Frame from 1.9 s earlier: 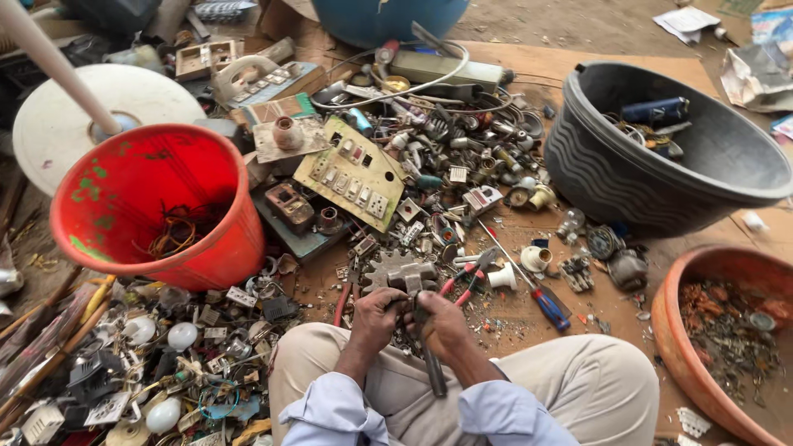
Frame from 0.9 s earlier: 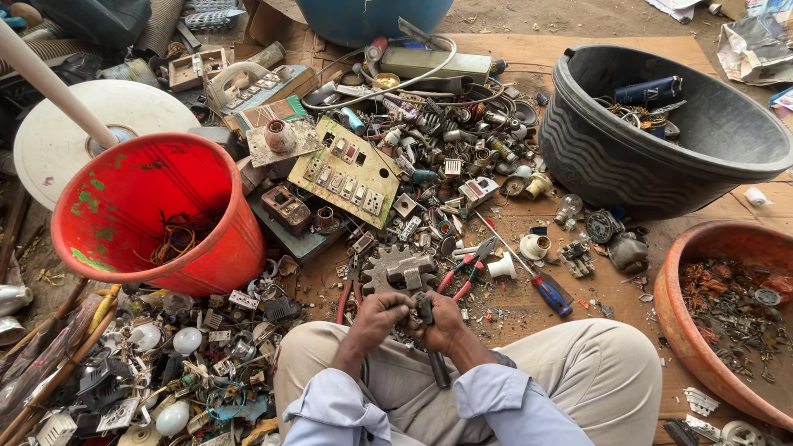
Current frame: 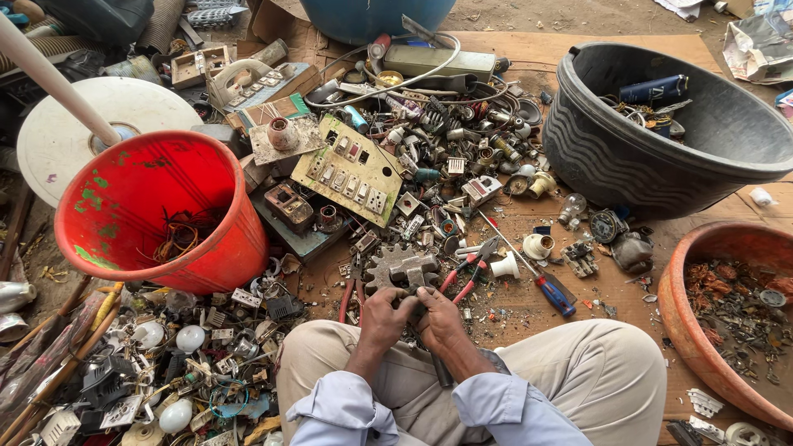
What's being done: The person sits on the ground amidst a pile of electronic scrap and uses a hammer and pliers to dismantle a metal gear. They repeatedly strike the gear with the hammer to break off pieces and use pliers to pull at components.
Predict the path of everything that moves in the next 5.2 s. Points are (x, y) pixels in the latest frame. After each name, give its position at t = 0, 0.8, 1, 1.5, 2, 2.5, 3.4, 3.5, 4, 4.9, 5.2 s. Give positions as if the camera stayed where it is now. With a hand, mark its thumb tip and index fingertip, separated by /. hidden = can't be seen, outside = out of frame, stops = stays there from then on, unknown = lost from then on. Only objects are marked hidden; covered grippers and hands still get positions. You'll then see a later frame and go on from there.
dark round socket part: (411, 304) (405, 300) (372, 290) (374, 288) (380, 288) (401, 297) (414, 309) (415, 306) (395, 293) (411, 320) (417, 329)
left hand: (415, 300)/(405, 295) (395, 293)/(399, 295) (378, 288)/(382, 290) (373, 284)/(377, 288) (374, 283)/(378, 287) (396, 288)/(397, 292) (417, 305)/(417, 302) (413, 301)/(413, 298) (386, 288)/(395, 288) (397, 310)/(402, 308) (408, 321)/(408, 320)
right hand: (422, 289)/(418, 289) (426, 288)/(413, 288) (445, 278)/(441, 273) (458, 270)/(430, 278) (403, 296)/(397, 288) (415, 296)/(413, 290) (426, 287)/(416, 293) (430, 287)/(417, 293) (427, 288)/(411, 291) (423, 310)/(412, 306) (425, 310)/(413, 312)

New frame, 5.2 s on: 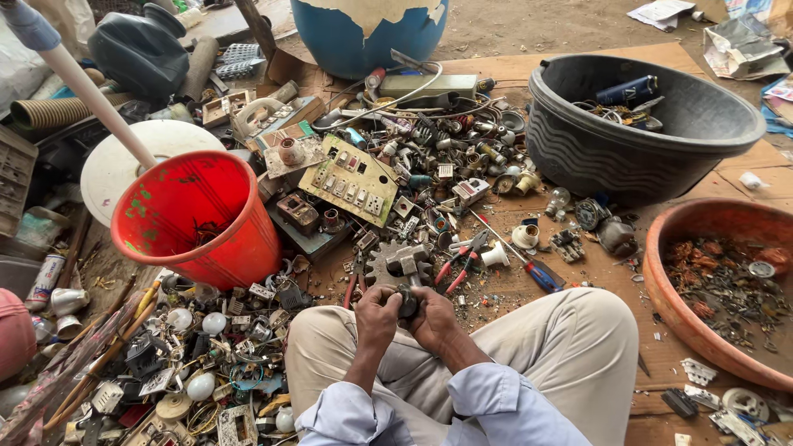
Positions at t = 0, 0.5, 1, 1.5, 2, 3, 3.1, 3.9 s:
dark round socket part: (406, 304) (384, 288) (359, 298) (215, 322) hidden hidden hidden hidden
left hand: (397, 295)/(398, 295) (381, 281)/(384, 282) (345, 294)/(347, 292) (228, 319)/(213, 319) (413, 332)/(412, 332) (379, 256)/(370, 245) (381, 258)/(371, 249) (377, 252)/(373, 247)
right hand: (414, 288)/(403, 290) (442, 278)/(413, 291) (718, 261)/(700, 237) (432, 303)/(436, 280) (426, 307)/(434, 282) (469, 249)/(472, 242) (473, 238)/(477, 233) (466, 226)/(470, 218)

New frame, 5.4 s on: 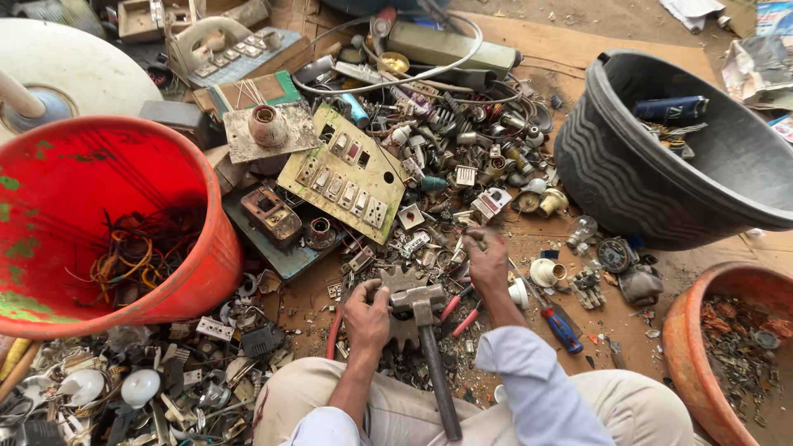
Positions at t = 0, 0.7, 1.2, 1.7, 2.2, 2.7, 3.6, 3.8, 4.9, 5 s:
metal hammer with dark handle: (432, 357) (431, 358) (445, 313) (439, 306) (447, 304) (434, 328) (422, 339) (433, 330) (426, 339) (430, 324)
small metal electrical part: (475, 238) (445, 323) (371, 307) stops
left hand: (385, 286)/(382, 280) (356, 318)/(364, 309) (361, 320)/(373, 307) (360, 308)/(372, 306) (360, 309)/(364, 312) (368, 303)/(370, 297) (364, 314)/(364, 312) (361, 313)/(367, 303) (363, 314)/(366, 310) (362, 319)/(364, 310)
right hand: (466, 239)/(469, 234) (428, 326)/(435, 323) (435, 342)/(436, 337) (433, 333)/(436, 324) (440, 324)/(447, 307) (427, 330)/(430, 324) (417, 349)/(427, 327) (427, 346)/(435, 321) (420, 346)/(429, 320) (422, 344)/(433, 313)

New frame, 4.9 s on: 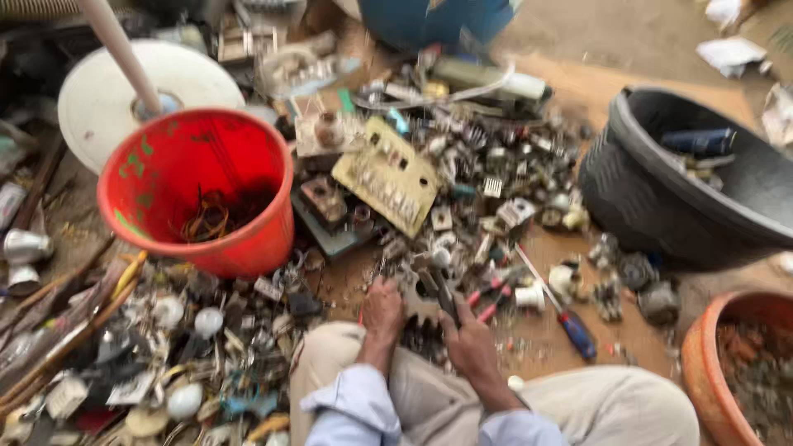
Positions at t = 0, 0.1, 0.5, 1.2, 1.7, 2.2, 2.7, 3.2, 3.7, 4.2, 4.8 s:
metal hammer with dark handle: (449, 305) (453, 288) (453, 319) (455, 279) (455, 279) (455, 279) (455, 279) (455, 279) (465, 325) (459, 309) (469, 318)
small metal electrical part: (399, 276) (399, 276) (401, 278) (432, 306) (373, 271) (374, 271) (385, 273) (419, 288) (393, 290) (402, 291) (400, 294)
left hand: (394, 284)/(397, 283) (393, 288)/(395, 282) (400, 284)/(402, 277) (422, 304)/(427, 300) (377, 268)/(376, 266) (379, 267)/(379, 265) (390, 271)/(393, 268) (418, 290)/(424, 289) (391, 286)/(395, 280) (400, 291)/(406, 285) (401, 294)/(407, 289)
right hand: (443, 309)/(452, 291) (445, 303)/(457, 281) (449, 309)/(446, 314) (444, 303)/(439, 309) (419, 272)/(418, 275) (408, 272)/(412, 277) (531, 272)/(523, 271) (685, 314)/(696, 316) (456, 308)/(455, 319) (453, 321)/(466, 291) (455, 320)/(466, 292)

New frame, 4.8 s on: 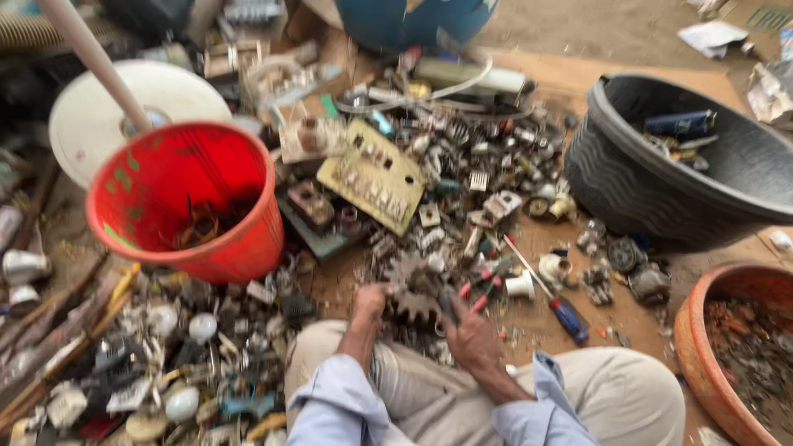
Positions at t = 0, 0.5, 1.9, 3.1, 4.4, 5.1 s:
metal hammer with dark handle: (452, 310) (455, 312) (443, 341) stops
teal plastic bulb holder: (446, 186) (446, 186) (446, 186) (449, 190) (436, 303) (437, 319)
left hand: (390, 292)/(395, 287) (384, 283)/(389, 278) (399, 268)/(396, 261) (386, 262)/(382, 256) (434, 303)/(431, 292) (435, 304)/(425, 306)
right hand: (439, 313)/(449, 285) (444, 314)/(451, 301) (506, 253)/(503, 246) (449, 190)/(453, 180) (441, 284)/(439, 306) (435, 299)/(430, 309)

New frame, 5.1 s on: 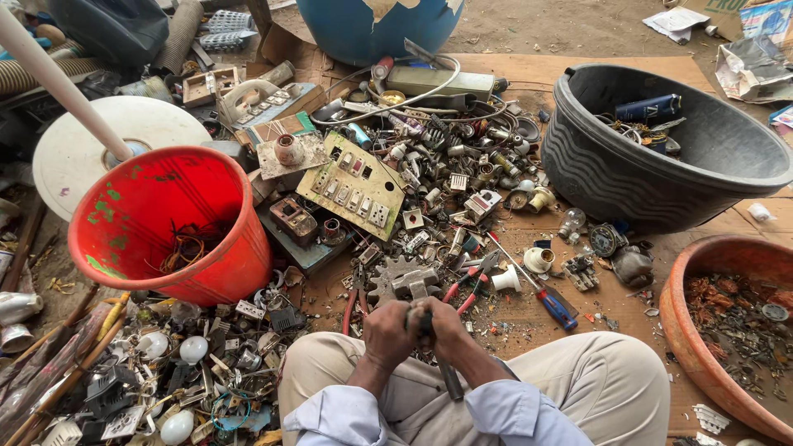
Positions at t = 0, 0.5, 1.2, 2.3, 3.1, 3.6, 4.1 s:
metal hammer with dark handle: (441, 357) (441, 357) (441, 357) (441, 357) (441, 357) (441, 357) (439, 336)
teal plastic bulb holder: (424, 321) (407, 308) (401, 303) (405, 303) (416, 305) (309, 305) hidden
brass ring fitting: hidden hidden hidden hidden (396, 306) (386, 303) (391, 288)
left hand: (417, 306)/(409, 309) (390, 294)/(398, 308) (382, 287)/(393, 302) (382, 289)/(392, 304) (378, 289)/(391, 305) (376, 286)/(392, 289) (372, 284)/(383, 277)
right hand: (421, 300)/(416, 311) (409, 300)/(410, 299) (410, 307)/(408, 291) (408, 315)/(407, 296) (423, 316)/(415, 303) (410, 302)/(411, 272) (423, 316)/(433, 309)

